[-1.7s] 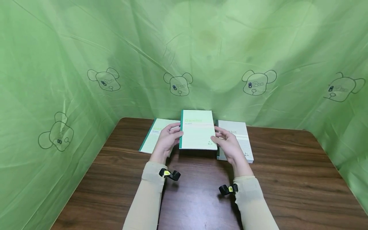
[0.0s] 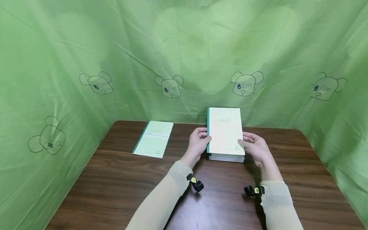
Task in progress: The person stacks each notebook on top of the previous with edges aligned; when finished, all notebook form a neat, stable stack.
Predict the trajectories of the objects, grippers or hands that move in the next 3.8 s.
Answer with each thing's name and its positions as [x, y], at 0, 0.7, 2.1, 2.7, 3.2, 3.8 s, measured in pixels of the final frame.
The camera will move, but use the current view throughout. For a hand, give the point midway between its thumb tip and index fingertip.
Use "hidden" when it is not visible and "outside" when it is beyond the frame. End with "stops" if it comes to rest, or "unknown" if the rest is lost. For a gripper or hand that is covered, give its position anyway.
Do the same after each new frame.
light green notebook with dark green spine: [225, 131] [227, 136] [226, 139] stops
left hand: [209, 133] [212, 137] [210, 141] [210, 140] [200, 134] [159, 126]
right hand: [239, 137] [241, 141] [240, 145] [241, 143] [229, 135] [187, 130]

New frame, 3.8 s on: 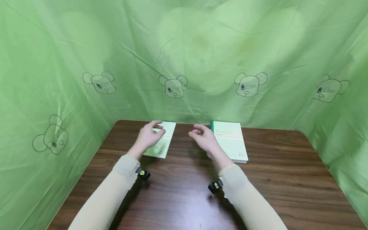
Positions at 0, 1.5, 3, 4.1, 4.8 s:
light green notebook with dark green spine: [161, 141] [159, 139] [174, 139] [210, 130] hidden
left hand: [162, 126] [143, 140] [158, 143] [192, 134] unknown
right hand: [191, 130] [170, 144] [188, 142] [225, 135] unknown

